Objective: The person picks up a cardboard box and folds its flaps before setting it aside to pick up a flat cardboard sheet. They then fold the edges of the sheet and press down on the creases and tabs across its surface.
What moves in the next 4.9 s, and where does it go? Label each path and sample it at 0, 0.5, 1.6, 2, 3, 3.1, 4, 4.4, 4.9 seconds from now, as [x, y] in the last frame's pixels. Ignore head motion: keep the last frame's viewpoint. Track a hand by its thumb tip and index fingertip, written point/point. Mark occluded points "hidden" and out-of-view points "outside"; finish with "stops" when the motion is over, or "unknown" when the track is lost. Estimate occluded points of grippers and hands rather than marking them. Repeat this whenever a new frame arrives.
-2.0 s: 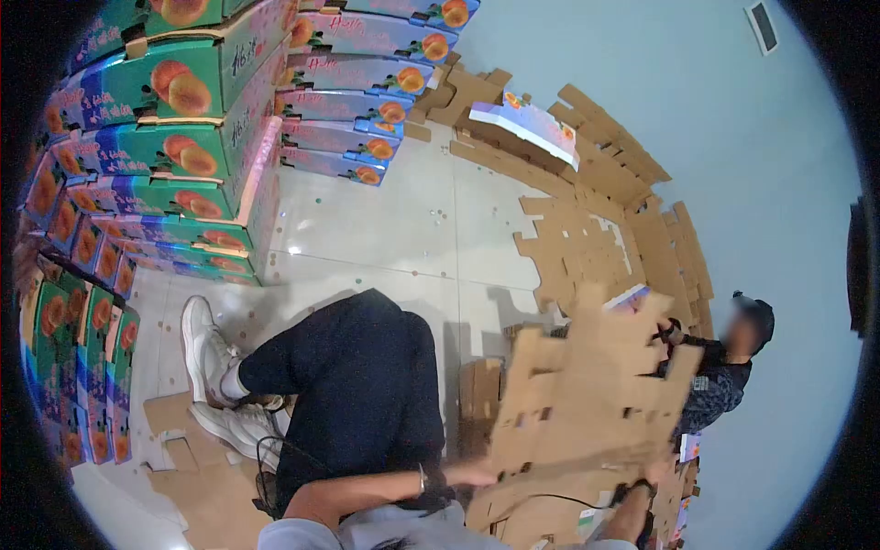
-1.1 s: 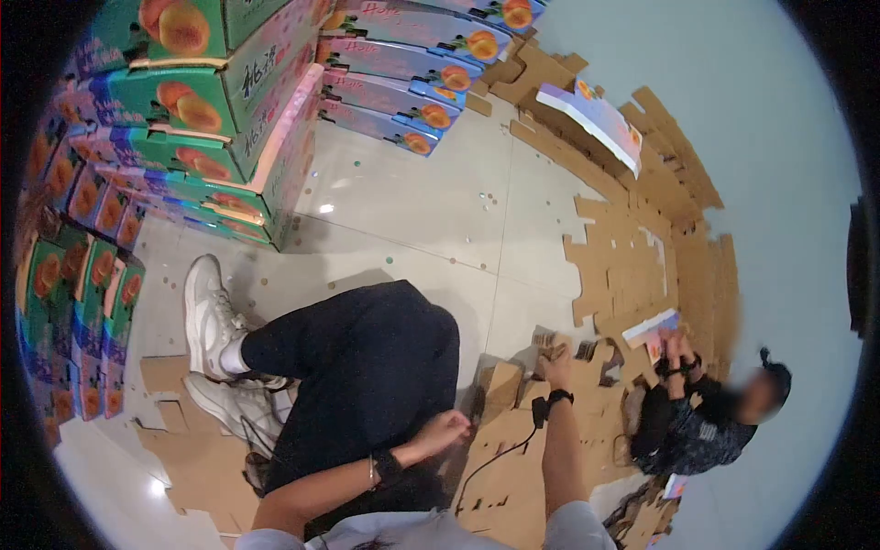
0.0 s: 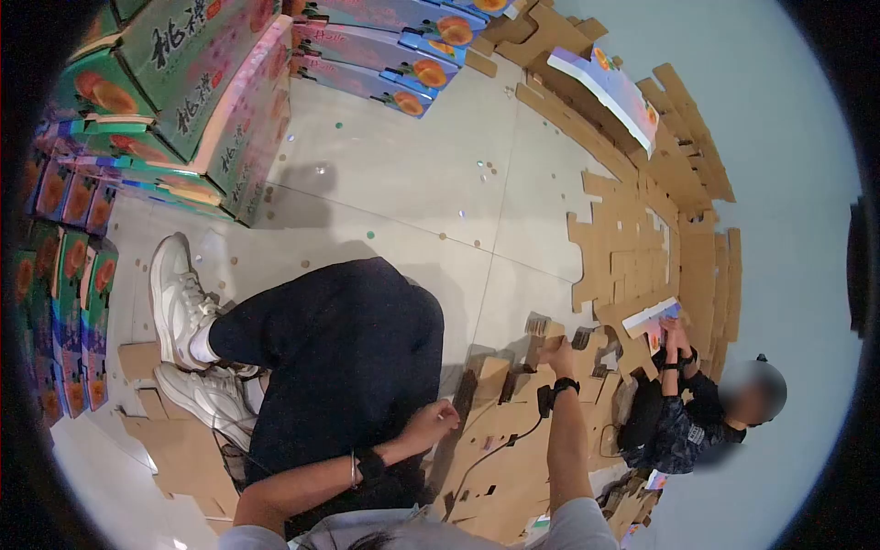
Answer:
flat brown die-cut cardboard sheet: [517, 443] [566, 437] stops
colorful peach-printed cardboard box: hidden hidden hidden hidden hidden hidden [336, 148] [356, 371] [362, 384]
left hand: [455, 417]/[455, 418] [458, 418]/[456, 415] [462, 416]/[463, 412] [281, 302]/[281, 276] unknown
right hand: [534, 350]/[558, 337] [535, 339]/[554, 321] [480, 304]/[494, 286] [433, 262]/[429, 246] [398, 377]/[384, 354] [393, 383]/[382, 361] [661, 499]/[683, 401] [518, 471]/[524, 440] [456, 420]/[469, 361]

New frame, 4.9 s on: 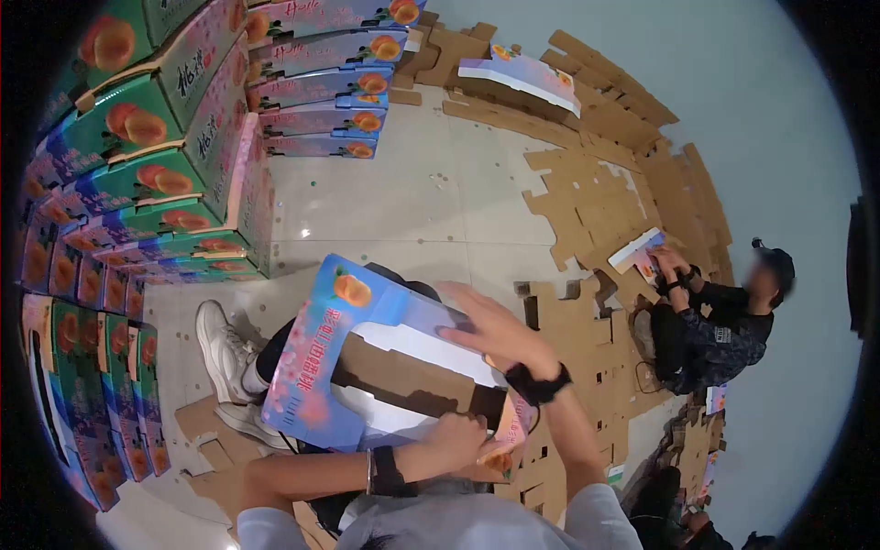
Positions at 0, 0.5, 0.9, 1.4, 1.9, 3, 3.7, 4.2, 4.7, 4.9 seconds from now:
left hand: [501, 446]/[471, 433] [487, 448]/[478, 433] [503, 423]/[477, 418] [504, 415]/[483, 417] [505, 424]/[470, 426] stops
right hand: [443, 330]/[440, 289] [403, 311]/[403, 288] [391, 304]/[383, 276] [372, 292]/[368, 282] [380, 293]/[381, 285] [382, 291]/[385, 285] [380, 288]/[382, 281] [381, 291]/[380, 285] stops

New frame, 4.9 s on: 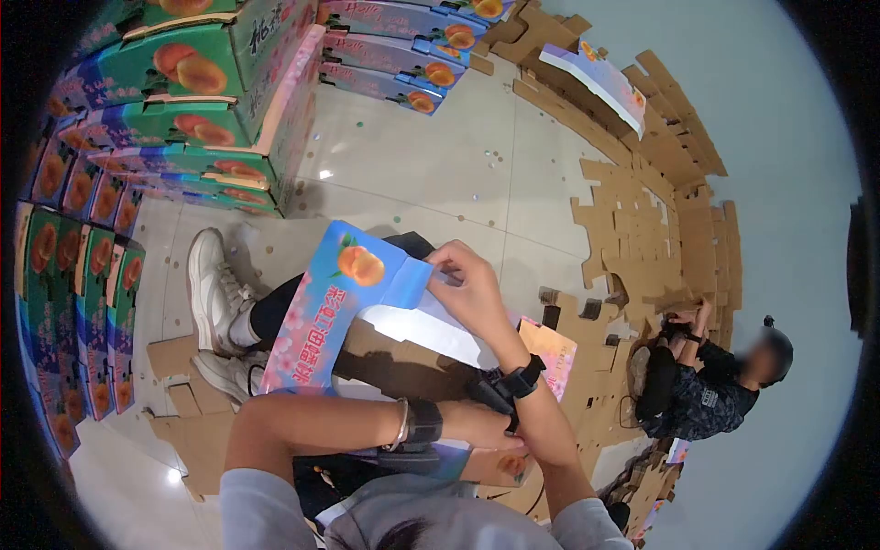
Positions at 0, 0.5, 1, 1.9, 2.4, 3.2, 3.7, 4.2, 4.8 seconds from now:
colorful peach-printed cardboard box: [408, 357] [407, 359] [410, 360] [427, 365] [431, 369] [447, 382] [451, 383] [447, 380] [444, 380]
left hand: [524, 447]/[480, 436] [524, 446]/[477, 440] [524, 443]/[496, 434] [536, 446]/[487, 434] [535, 419]/[505, 411] [512, 321]/[495, 309] stops
right hand: [424, 275]/[434, 269] [431, 272]/[438, 273] [436, 274]/[442, 271] [561, 326]/[564, 306] [519, 342]/[538, 325] [522, 324]/[532, 324] stops

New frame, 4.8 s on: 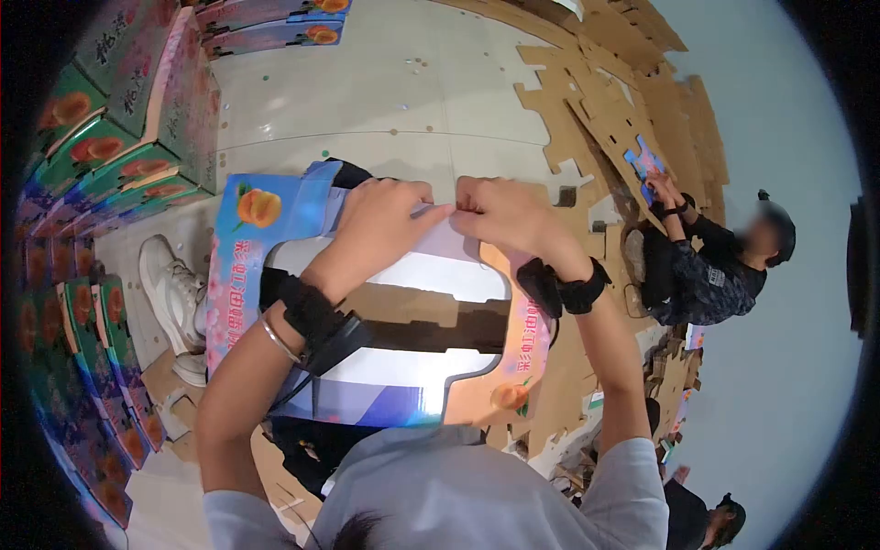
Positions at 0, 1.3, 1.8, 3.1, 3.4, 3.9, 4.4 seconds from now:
colorful peach-printed cardboard box: [388, 305] [382, 307] [379, 305] [359, 249] stops
left hand: [445, 212]/[424, 208] [446, 213]/[420, 207] [442, 210]/[418, 207] [349, 128]/[333, 150] stops
right hand: [460, 220]/[471, 214] [484, 209]/[475, 211] [461, 208]/[483, 189] [465, 337]/[455, 302] [452, 338]/[444, 322] [465, 340]/[457, 338] [439, 352]/[456, 338]

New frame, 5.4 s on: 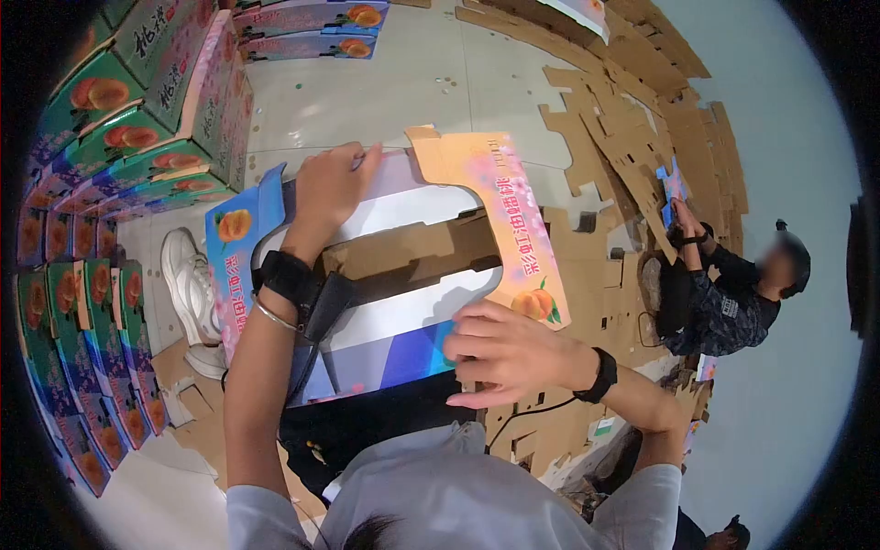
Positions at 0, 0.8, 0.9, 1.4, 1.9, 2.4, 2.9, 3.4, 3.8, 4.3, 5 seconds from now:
colorful peach-printed cardboard box: [388, 257] [380, 246] [374, 238] [364, 235] [367, 239] [365, 237] [366, 234] [365, 237] [362, 237] stops
left hand: [380, 149]/[360, 165] [347, 159]/[330, 122] [333, 147]/[316, 115] [370, 224]/[355, 170] [432, 188]/[392, 146] [432, 201]/[402, 169] [426, 195]/[400, 162] [428, 194]/[400, 160] [426, 195]/[399, 164] [429, 199]/[402, 167] [420, 188]/[394, 162]
right hand: [460, 393]/[468, 372] [464, 306]/[443, 266] [465, 290]/[446, 244] [476, 280]/[441, 265] [473, 294]/[462, 285] [449, 286]/[461, 288] [458, 301]/[458, 299] [455, 307]/[457, 303] [455, 300]/[466, 303] [458, 277]/[461, 306] [444, 303]/[457, 314]

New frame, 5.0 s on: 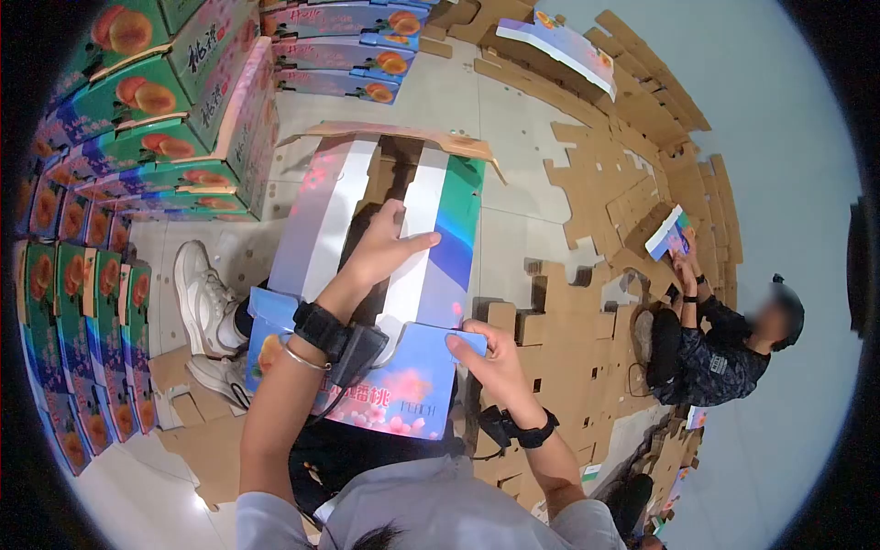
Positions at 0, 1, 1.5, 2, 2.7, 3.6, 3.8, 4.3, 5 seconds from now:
colorful peach-printed cardboard box: [371, 279] [365, 271] [371, 270] [374, 268] [373, 268] [373, 267] [374, 266] [386, 277] [412, 283]
left hand: [432, 239]/[410, 212] [437, 240]/[449, 192] [441, 229]/[446, 197] [446, 222]/[446, 195] [352, 182]/[342, 164] [334, 190]/[343, 174] [337, 189]/[342, 170] [315, 175]/[321, 163] [418, 268]/[441, 229]
right hand: [446, 343]/[457, 354] [379, 421]/[367, 386] [383, 422]/[368, 385] [384, 422]/[365, 383] [377, 420]/[351, 373] [375, 419]/[352, 374] [377, 419]/[352, 372] [430, 408]/[394, 381] [547, 355]/[532, 337]

